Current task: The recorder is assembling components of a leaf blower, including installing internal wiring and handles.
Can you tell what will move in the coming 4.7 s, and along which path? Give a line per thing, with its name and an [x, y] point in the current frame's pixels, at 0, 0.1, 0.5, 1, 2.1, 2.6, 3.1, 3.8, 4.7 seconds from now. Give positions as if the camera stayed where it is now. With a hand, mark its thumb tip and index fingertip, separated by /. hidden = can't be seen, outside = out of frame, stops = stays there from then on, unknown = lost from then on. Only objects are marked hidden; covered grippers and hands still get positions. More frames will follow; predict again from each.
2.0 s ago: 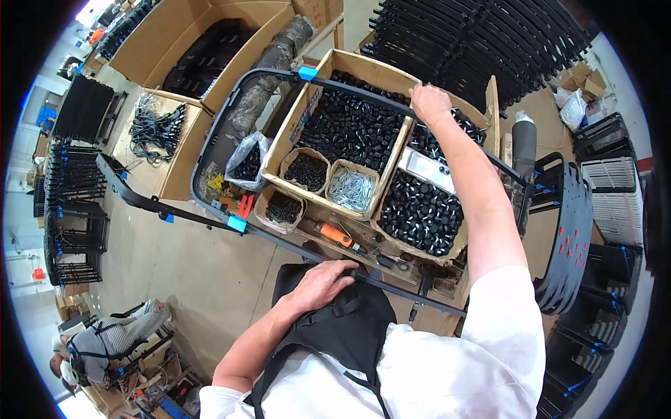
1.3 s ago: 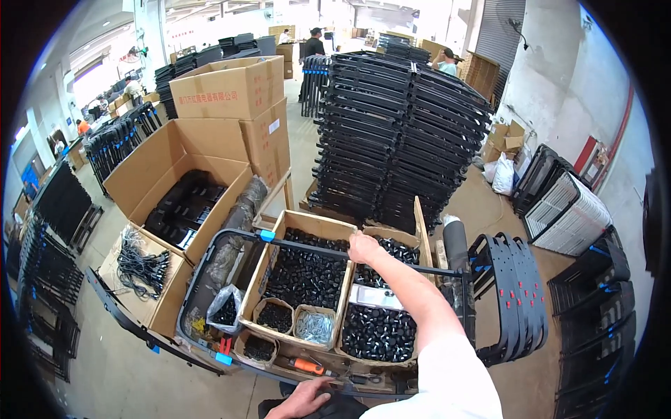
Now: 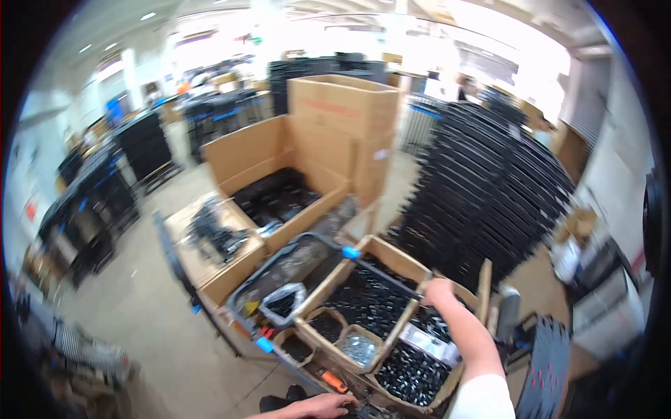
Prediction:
black U-shaped tubular handle frame with blue clips: [351, 330] [350, 333] [334, 311] [339, 308] [347, 313] [359, 321] [353, 329] [357, 326] [356, 324]
left hand: [348, 411]/[361, 405] [348, 412]/[363, 407] [364, 403]/[370, 403] [362, 406]/[367, 404] [368, 411]/[371, 406] [363, 414]/[365, 398] [357, 415]/[358, 404] [350, 410]/[359, 402] [346, 410]/[354, 400]
right hand: [427, 301]/[433, 293] [434, 307]/[438, 295] [442, 303]/[449, 295] [442, 301]/[446, 296] [433, 292]/[441, 282] [434, 300]/[443, 297] [428, 296]/[441, 289] [433, 300]/[439, 297] [434, 313]/[438, 302]

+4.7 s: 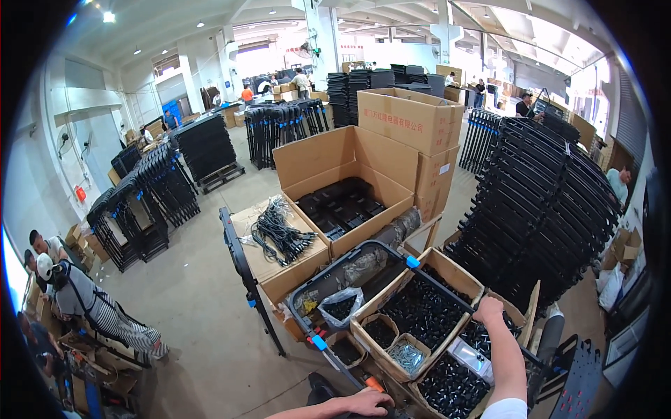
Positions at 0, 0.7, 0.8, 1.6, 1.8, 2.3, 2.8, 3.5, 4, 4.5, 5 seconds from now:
black U-shaped tubular handle frame with blue clips: [404, 330] [405, 334] [407, 334] [410, 342] [410, 340] [409, 336] [409, 332] [396, 329] [413, 342] [406, 336] [407, 338]
black power cord with white wire ends: hidden hidden hidden hidden hidden hidden hidden [272, 236] [265, 166] [347, 330] [349, 340]
left hand: [384, 413]/[392, 404] [385, 415]/[391, 406] [385, 416]/[392, 407] [385, 418]/[391, 409] [385, 417]/[388, 409] [393, 411]/[399, 410] [312, 279]/[312, 275] [274, 234]/[274, 239] [268, 175]/[273, 173] [340, 338]/[338, 342] [342, 348]/[339, 351]
right hand: [479, 322]/[484, 312] [472, 316]/[482, 301] [473, 315]/[484, 299] [486, 312]/[487, 311] [485, 310]/[486, 309] [478, 310]/[482, 303] [437, 362]/[443, 358] [397, 417]/outside outside outside outside

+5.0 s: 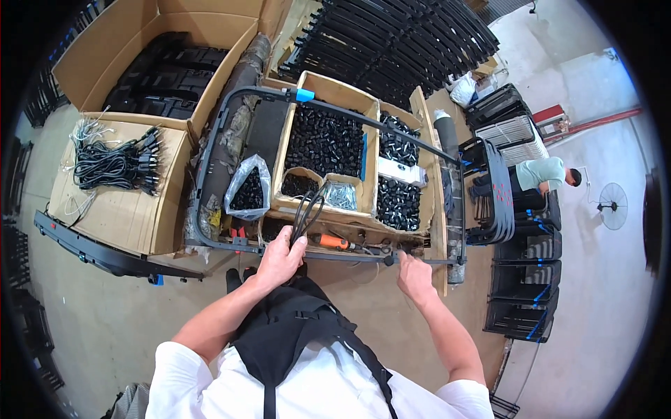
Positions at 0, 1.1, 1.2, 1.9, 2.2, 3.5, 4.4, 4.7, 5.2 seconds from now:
black power cord with white wire ends: [301, 225] [293, 222] [293, 221] [313, 240] [312, 244] [269, 307] [240, 290] [241, 286] [239, 278]
left hand: [304, 239]/[299, 243] [294, 233]/[291, 239] [293, 233]/[290, 239] [308, 253]/[308, 269] [310, 252]/[315, 267] [230, 303]/[223, 284] [218, 282]/[229, 269] [219, 270]/[225, 267] [229, 256]/[233, 260]
right hand: [401, 267]/[398, 259] [374, 256]/[380, 251] [373, 255]/[379, 252] [355, 186]/[340, 187] [372, 171]/[363, 172] [291, 313]/[271, 315] [248, 298]/[234, 294] [248, 296]/[239, 291] [245, 288]/[238, 284]

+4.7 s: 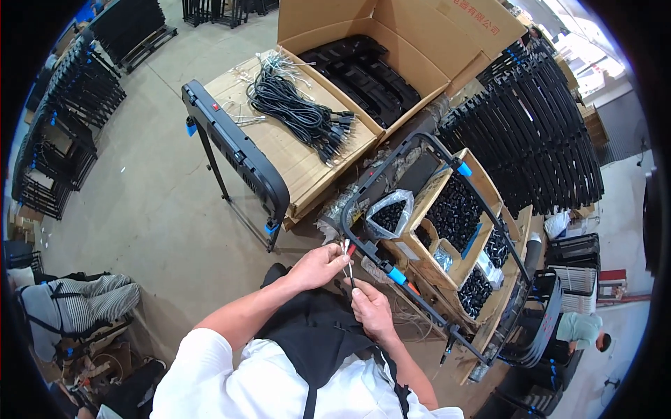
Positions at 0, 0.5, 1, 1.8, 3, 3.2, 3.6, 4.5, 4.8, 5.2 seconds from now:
black power cord with white wire ends: [352, 281] [341, 273] [341, 276] [333, 273] [341, 270] [343, 265] [341, 259] [351, 240] [354, 233] [356, 234]
left hand: [347, 258]/[347, 258] [347, 252]/[344, 257] [353, 254]/[349, 261] [351, 252]/[351, 260] [333, 284]/[328, 290] [331, 282]/[327, 290] [325, 275]/[324, 278] [342, 253]/[341, 257] [345, 250]/[344, 255] [347, 250]/[347, 256]
right hand: [354, 292]/[345, 283] [340, 284]/[334, 277] [341, 283]/[335, 277] [336, 276]/[329, 269] [361, 257]/[365, 255] [371, 239]/[373, 247] [381, 226]/[375, 231] [370, 204]/[369, 218] [366, 200]/[367, 204] [367, 200]/[368, 204]

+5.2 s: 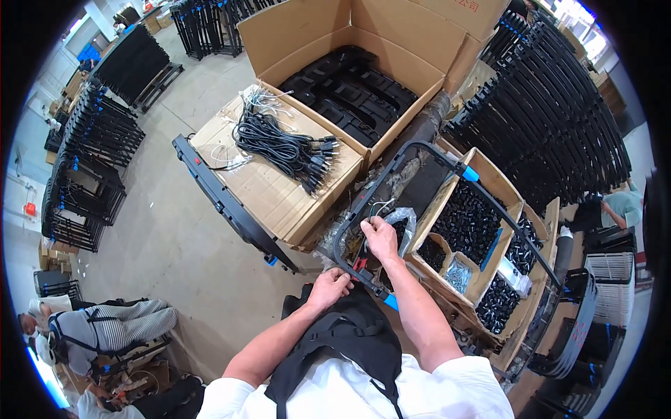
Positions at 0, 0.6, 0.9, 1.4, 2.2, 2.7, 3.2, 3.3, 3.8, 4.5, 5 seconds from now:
black power cord with white wire ends: [356, 259] [360, 255] [360, 255] [361, 254] [359, 254] [357, 261] [333, 295] [334, 294] [339, 273] stops
small black plastic cord clip: hidden hidden hidden [396, 222] [395, 231] [365, 303] [353, 274] [354, 274] [340, 269] [348, 271] [341, 274]
right hand: [365, 223]/[368, 226] [391, 243]/[389, 241] [395, 241]/[397, 238] [396, 233]/[399, 231] [396, 235]/[393, 235] [370, 305]/[366, 300] [356, 274]/[350, 271] [356, 275]/[351, 271] [345, 278]/[342, 267] [350, 276]/[350, 271] [344, 278]/[341, 273]

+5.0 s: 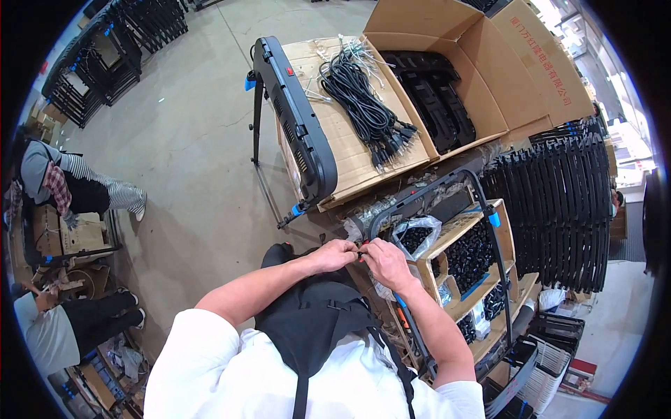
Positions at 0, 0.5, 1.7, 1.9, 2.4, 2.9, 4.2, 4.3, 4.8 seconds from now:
red-handled pliers: hidden hidden [346, 295] [349, 288] [350, 281] [349, 280] [353, 267] stops
left hand: [356, 257]/[356, 257] [357, 258]/[357, 259] [352, 260]/[351, 265] [353, 260]/[353, 265] [352, 256]/[351, 262] [351, 252]/[352, 254] [398, 244]/[388, 237] stops
right hand: [366, 257]/[366, 252] [365, 259]/[367, 255] [332, 298]/[331, 298] [337, 294]/[354, 284] [335, 294]/[361, 275] [329, 289]/[361, 274] [329, 268]/[366, 263] [328, 267]/[366, 264] [330, 279]/[354, 266]

